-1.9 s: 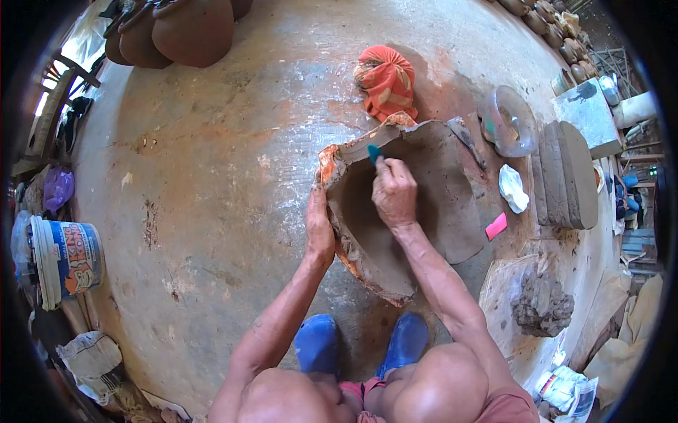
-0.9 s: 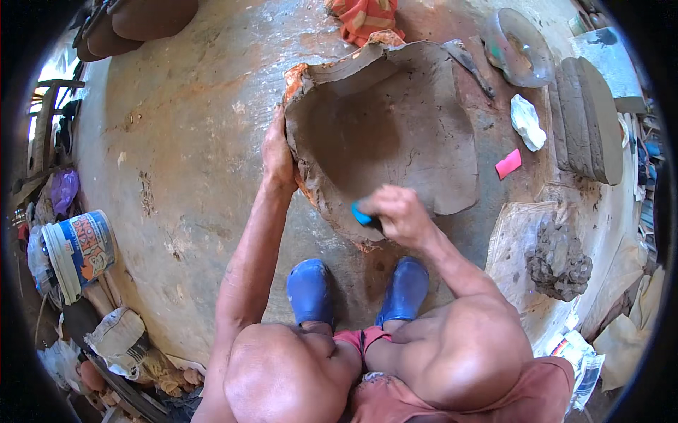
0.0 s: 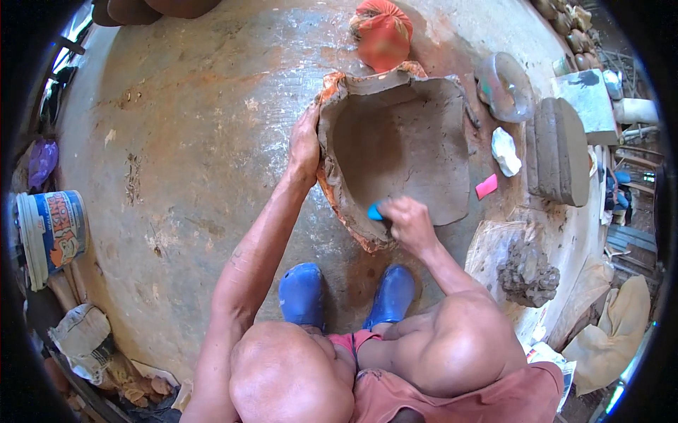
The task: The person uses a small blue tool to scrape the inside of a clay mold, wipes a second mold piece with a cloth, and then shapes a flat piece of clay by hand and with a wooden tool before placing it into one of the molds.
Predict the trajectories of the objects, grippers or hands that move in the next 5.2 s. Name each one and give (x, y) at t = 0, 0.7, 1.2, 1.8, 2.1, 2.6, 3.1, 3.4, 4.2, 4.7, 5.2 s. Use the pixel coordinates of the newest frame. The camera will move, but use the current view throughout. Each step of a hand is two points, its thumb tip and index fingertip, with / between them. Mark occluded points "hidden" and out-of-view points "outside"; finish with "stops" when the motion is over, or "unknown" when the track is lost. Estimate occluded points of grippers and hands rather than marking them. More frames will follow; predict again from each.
small blue scraper: (375, 213) (374, 137) (418, 201) (407, 167) (420, 220) (426, 147) (430, 196) (419, 111) (440, 194) (372, 223) (385, 206)
clay-lined mold half: (390, 153) (394, 156) (417, 151) (426, 159) (426, 157) (425, 160) (427, 163) (429, 164) (408, 166) (399, 165) (397, 168)
left hand: (314, 107)/(329, 103) (324, 101)/(339, 104) (360, 83)/(367, 88) (386, 80)/(382, 76) (385, 81)/(382, 76) (390, 84)/(387, 81) (382, 92)/(378, 90) (381, 92)/(383, 94) (337, 115)/(350, 118) (313, 124)/(325, 122) (315, 123)/(327, 126)
right hand: (396, 221)/(381, 209) (392, 145)/(385, 139) (443, 215)/(430, 200) (424, 174)/(421, 171) (442, 220)/(433, 212) (442, 154)/(437, 148) (453, 211)/(442, 202) (432, 126)/(427, 113) (448, 210)/(449, 207) (385, 226)/(378, 220) (404, 211)/(396, 208)

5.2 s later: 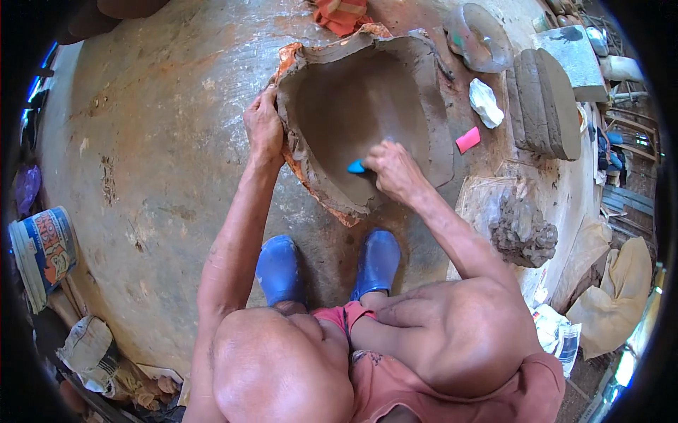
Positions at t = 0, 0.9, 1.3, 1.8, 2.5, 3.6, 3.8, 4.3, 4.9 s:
small blue scraper: (358, 166) (325, 38) (319, 65) (311, 137) (405, 163) (468, 129) (441, 79) (421, 76) (407, 97)
clay-lined mold half: (362, 122) (364, 122) (364, 122) (364, 122) (364, 122) (340, 124) (338, 123) (357, 132) (357, 132)
trimmed clay strip: hidden hidden (300, 65) (279, 100) (336, 92) hidden hidden hidden hidden
left hand: (271, 89)/(284, 89) (308, 81)/(292, 57) (304, 75)/(291, 58) (268, 69)/(252, 50) (333, 92)/(323, 42) (281, 191)/(289, 184) (293, 197)/(292, 201) (418, 82)/(428, 54) (411, 81)/(413, 62)
right hand: (379, 169)/(370, 167) (336, 39)/(335, 30) (327, 64)/(324, 61) (318, 132)/(309, 125) (417, 163)/(415, 149) (474, 133)/(470, 129) (452, 81)/(448, 78) (422, 77)/(417, 77) (407, 94)/(400, 96)

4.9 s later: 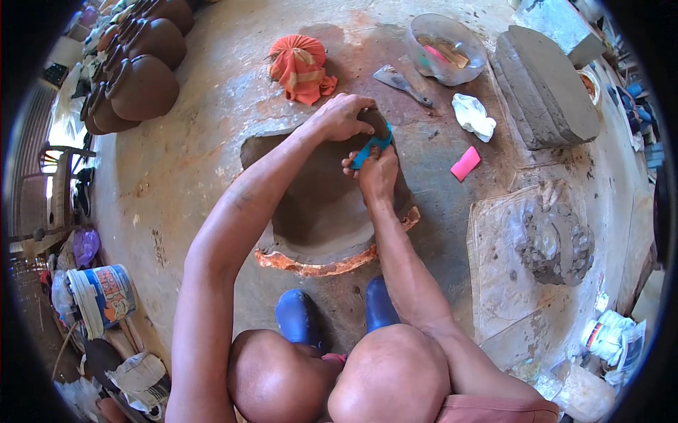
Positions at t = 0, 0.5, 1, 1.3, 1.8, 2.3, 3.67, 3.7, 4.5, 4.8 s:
small blue scraper: (373, 147) (311, 158) (276, 195) (267, 200) (288, 160) (370, 108) (385, 250) (385, 254) (282, 223) (285, 224)
clay-lined mold half: (328, 197) (328, 197) (328, 197) (328, 197) (328, 197) (328, 197) (334, 194) (334, 194) (326, 192) (339, 188)
long trimmed clay strip: (372, 118) (349, 105) (254, 123) (231, 120) hidden hidden hidden hidden hidden hidden
left hand: (370, 131)/(370, 110) (369, 100)/(366, 86) (258, 37)/(261, 23) (228, 30)/(228, 7) (605, 273)/(630, 226) (279, 265)/(295, 261) (271, 221)/(274, 209) (270, 221)/(273, 209) (232, 205)/(249, 184) (302, 247)/(299, 233)
right hand: (371, 145)/(367, 148) (308, 153)/(304, 158) (272, 191)/(274, 197) (263, 198)/(266, 205) (291, 173)/(292, 168) (369, 106)/(374, 107) (391, 253)/(382, 241) (388, 259)/(379, 246) (291, 236)/(282, 229) (290, 235)/(292, 233)

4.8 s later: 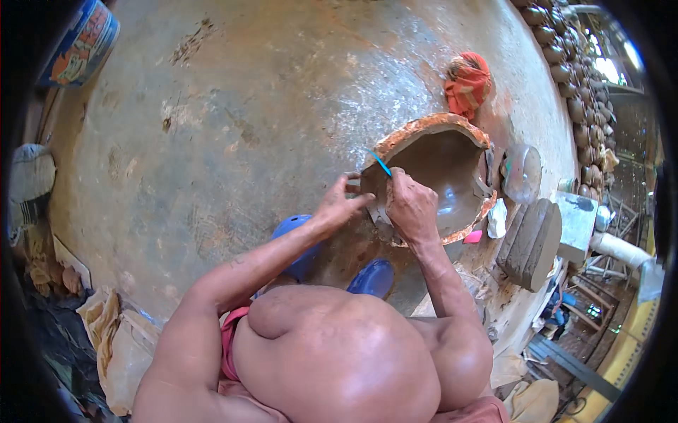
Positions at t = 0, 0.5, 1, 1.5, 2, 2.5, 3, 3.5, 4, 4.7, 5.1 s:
small blue scraper: (382, 165) (379, 178) (390, 208) (432, 219) (452, 248) stops
clay-lined mold half: (432, 180) (432, 180) (432, 180) (432, 180) (432, 180) (426, 172) (419, 175) (428, 178) (347, 61) (339, 52) (339, 52)
trimmed clay strip: hidden (371, 200) (369, 208) (355, 198) (380, 166) (517, 314) hidden hidden hidden hidden hidden
left hand: (370, 192)/(359, 174) (381, 205)/(372, 198) (379, 211)/(368, 199) (363, 205)/(351, 196) (386, 183)/(378, 161) (469, 129)/(466, 115) (406, 109)/(406, 116) (401, 169)/(390, 134) (282, 74)/(284, 71) (256, 319)/(228, 317) (389, 155)/(325, 196)
right hand: (392, 181)/(396, 182) (387, 194)/(394, 191) (397, 210)/(400, 208) (434, 231)/(441, 237) (470, 245)/(496, 226) (510, 317)/(531, 309) (467, 288)/(478, 285) (465, 214)/(452, 215) (412, 75)/(410, 85) (477, 304)/(471, 310) (528, 294)/(521, 296)

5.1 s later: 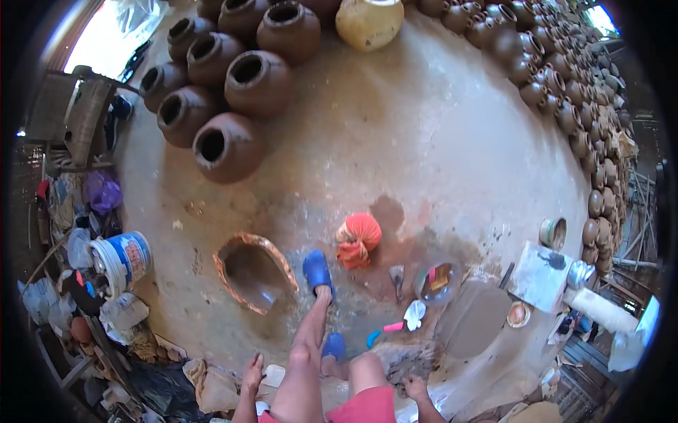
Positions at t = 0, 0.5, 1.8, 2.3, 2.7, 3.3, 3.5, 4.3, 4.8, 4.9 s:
yellowish plaster mold half: (370, 23) (370, 23) (378, 39) (379, 41) (380, 47) (386, 61) (392, 67) (385, 5) stops
left hand: (261, 356)/(259, 354) (270, 198)/(265, 191) (317, 23)/(327, 30) (315, 28)/(322, 36) (313, 29)/(318, 36) (320, 40)/(325, 44) (326, 45)/(330, 49) (353, 2)/(343, 15) (362, 7)/(358, 24) (364, 7)/(359, 23)
right hand: (403, 379)/(407, 377) (463, 291)/(462, 297) (388, 28)/(380, 36) (386, 33)/(379, 38) (382, 41)/(377, 45) (404, 62)/(397, 69) (413, 70)/(405, 78) outside outside outside

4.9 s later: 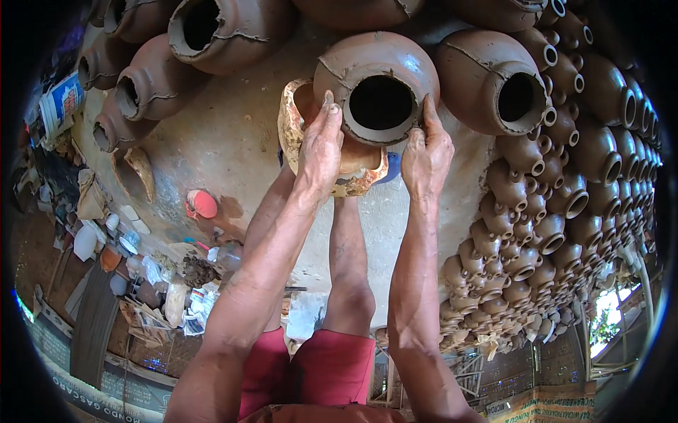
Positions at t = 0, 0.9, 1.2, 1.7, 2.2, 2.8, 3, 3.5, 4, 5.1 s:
yellowish plaster mold half: (345, 162) (309, 137) (311, 130) (184, 220) (105, 249) (127, 258) (146, 247) (165, 242) (167, 236) (179, 224)
left hand: (338, 108)/(330, 98) (231, 260)/(232, 237) (238, 280)/(244, 260) (186, 288)/(191, 277) (168, 284)/(176, 277) (177, 277)/(185, 273) (178, 280)/(186, 275) (173, 278)/(180, 271) (180, 244)/(180, 235) (176, 213)/(188, 206)
right hand: (418, 130)/(431, 98) (306, 190)/(329, 164) (328, 176)/(338, 164) (208, 258)/(209, 233) (114, 273)/(113, 259) (124, 269)/(124, 260) (142, 255)/(142, 246) (161, 246)/(158, 239) (175, 246)/(168, 233) (181, 236)/(188, 237)

